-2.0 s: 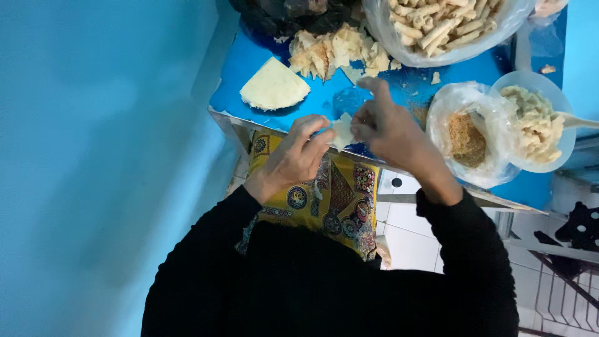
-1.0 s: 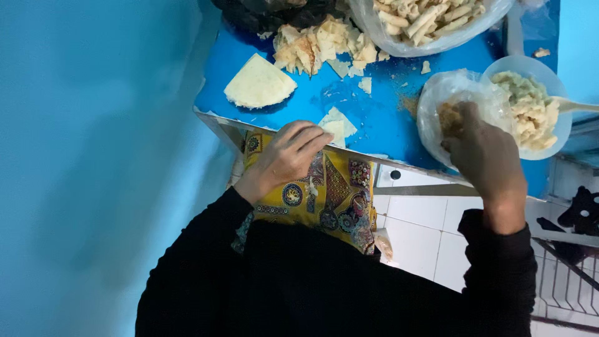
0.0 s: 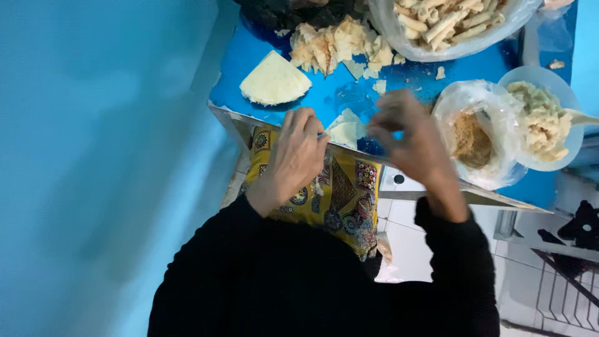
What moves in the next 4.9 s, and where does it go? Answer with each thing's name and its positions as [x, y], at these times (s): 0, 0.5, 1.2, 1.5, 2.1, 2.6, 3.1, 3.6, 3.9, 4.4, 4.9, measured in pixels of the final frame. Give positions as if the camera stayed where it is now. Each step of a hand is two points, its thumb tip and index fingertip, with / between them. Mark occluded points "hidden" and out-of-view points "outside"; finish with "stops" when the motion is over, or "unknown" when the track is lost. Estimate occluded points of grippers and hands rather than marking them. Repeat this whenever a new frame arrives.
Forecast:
pale spring roll wrapper: [345, 128] [347, 128] [349, 125] [348, 121] [345, 117] [346, 126] [347, 113] [347, 118] [348, 119] [347, 106] [346, 116]
left hand: [327, 139]/[318, 133] [330, 135]/[321, 134] [334, 144]/[343, 131] [333, 140]/[340, 132] [336, 135]/[345, 125] [336, 120]/[339, 123] [331, 130]/[337, 120] [332, 136]/[340, 125] [331, 140]/[336, 123] [339, 112]/[334, 71] [310, 94]/[318, 82]
right hand: [373, 131]/[386, 107] [371, 128]/[371, 109] [369, 127]/[371, 99] [359, 129]/[356, 104] [352, 124]/[349, 88] [352, 126]/[349, 84] [354, 126]/[354, 103] [356, 133]/[357, 97] [360, 135]/[361, 113] [374, 122]/[367, 82] [372, 114]/[360, 82]

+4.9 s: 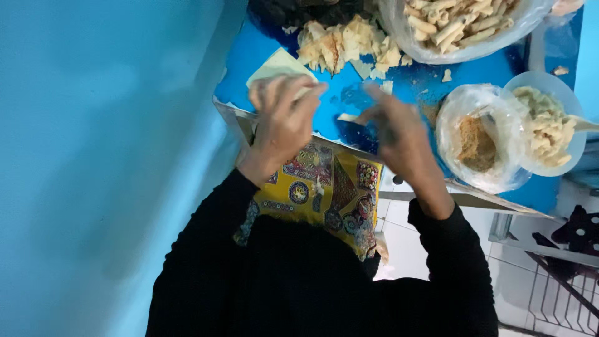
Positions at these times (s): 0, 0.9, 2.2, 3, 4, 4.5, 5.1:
pale spring roll wrapper: [352, 119] [357, 105] hidden hidden hidden hidden hidden
pale spring roll wrapper: hidden hidden [274, 74] [342, 110] [352, 115] stops
left hand: [317, 96]/[326, 84] [287, 75]/[300, 62] [252, 71]/[244, 49] [286, 84]/[289, 70] [334, 135]/[337, 126] [329, 138]/[336, 134] [334, 136]/[338, 130]
right hand: [379, 117]/[368, 85] [367, 107]/[369, 75] [288, 93]/[284, 35] [356, 128]/[358, 81] [368, 140]/[376, 105] [564, 206]/[562, 172] [553, 184]/[549, 173]

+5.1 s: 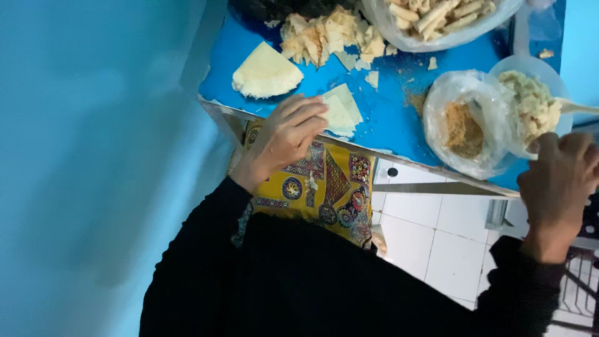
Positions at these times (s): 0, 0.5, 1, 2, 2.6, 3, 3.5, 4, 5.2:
pale spring roll wrapper: [340, 110] [338, 110] [339, 108] [340, 110] [338, 109] [337, 110] [334, 95] [337, 103] [331, 97]
left hand: [321, 129]/[325, 123] [323, 129]/[327, 123] [322, 127]/[327, 121] [322, 131]/[327, 117] [320, 131]/[316, 121] [321, 130]/[317, 121] [320, 129]/[315, 121] [315, 121]/[317, 116] [320, 119]/[327, 109]
right hand: [539, 166]/[534, 156] [341, 130]/[330, 101] [359, 112]/[329, 97] [472, 122]/[472, 110] [456, 127]/[465, 114] [454, 106]/[470, 106] [327, 118]/[328, 104] [355, 135]/[346, 116] [347, 115]/[342, 77]

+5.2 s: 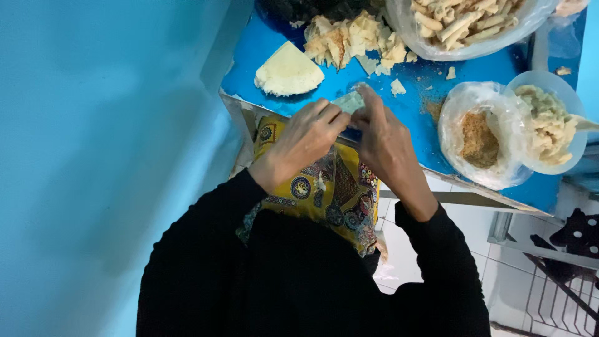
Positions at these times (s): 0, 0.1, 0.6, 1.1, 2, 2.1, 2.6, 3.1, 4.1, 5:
left hand: [336, 125]/[344, 116] [336, 122]/[343, 115] [342, 109]/[346, 109] [330, 114]/[340, 111] [352, 119]/[342, 79] [342, 124]/[337, 99] [338, 125]/[333, 116] [337, 123]/[333, 116] [340, 109]/[330, 103] [346, 111]/[345, 103]
right hand: [364, 123]/[362, 87] [358, 127]/[362, 92] [364, 117]/[360, 89] [365, 113]/[369, 81] [365, 125]/[369, 73] [367, 108]/[374, 61] [367, 113]/[359, 66] unknown

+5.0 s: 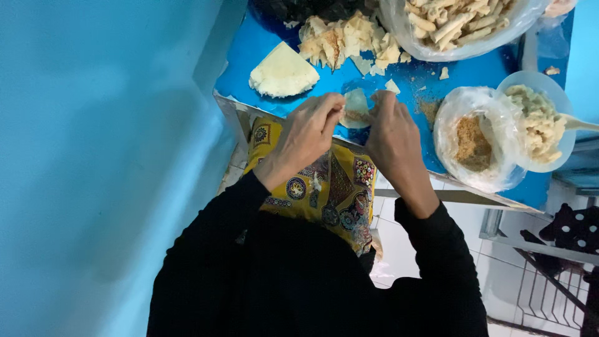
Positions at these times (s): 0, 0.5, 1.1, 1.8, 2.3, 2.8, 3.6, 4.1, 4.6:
pale spring roll wrapper: [355, 110] [352, 107] [356, 103] [354, 105] [357, 109] [358, 101] hidden hidden [332, 75]
left hand: [340, 114]/[339, 106] [340, 130]/[348, 119] [343, 116]/[347, 110] [343, 104]/[347, 99] [341, 111]/[346, 105] [360, 109]/[351, 75] [256, 53]/[265, 30] [280, 64]/[271, 32] [282, 62]/[271, 35]
right hand: [376, 114]/[379, 97] [369, 125]/[369, 96] [362, 111]/[368, 81] [361, 116]/[365, 85] [369, 111]/[373, 76] [371, 118]/[368, 79] [346, 74]/[342, 27] [296, 68]/[293, 33] [340, 78]/[337, 35]

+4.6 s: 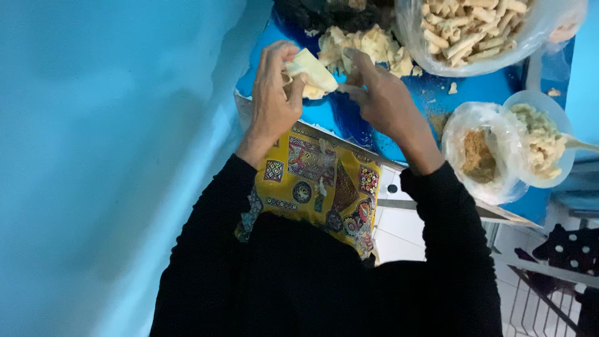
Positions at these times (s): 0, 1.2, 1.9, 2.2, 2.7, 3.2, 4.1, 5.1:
pale spring roll wrapper: [346, 89] [357, 120] hidden hidden hidden hidden hidden hidden
pale spring roll wrapper: [312, 71] [356, 116] [362, 121] [362, 118] [363, 119] [360, 125] [362, 113] [362, 120]
left hand: [302, 74]/[294, 49] [348, 125]/[354, 112] [353, 125]/[355, 124] [351, 128]/[354, 129] [349, 128]/[357, 124] [348, 126]/[350, 130] [348, 121]/[350, 119] [342, 122]/[348, 117]
right hand: [354, 92]/[354, 53] [368, 118]/[358, 89] [371, 115]/[370, 78] [370, 110]/[372, 73] [374, 131]/[387, 101] [365, 132]/[368, 93] [366, 128]/[373, 96] [369, 127]/[376, 96]

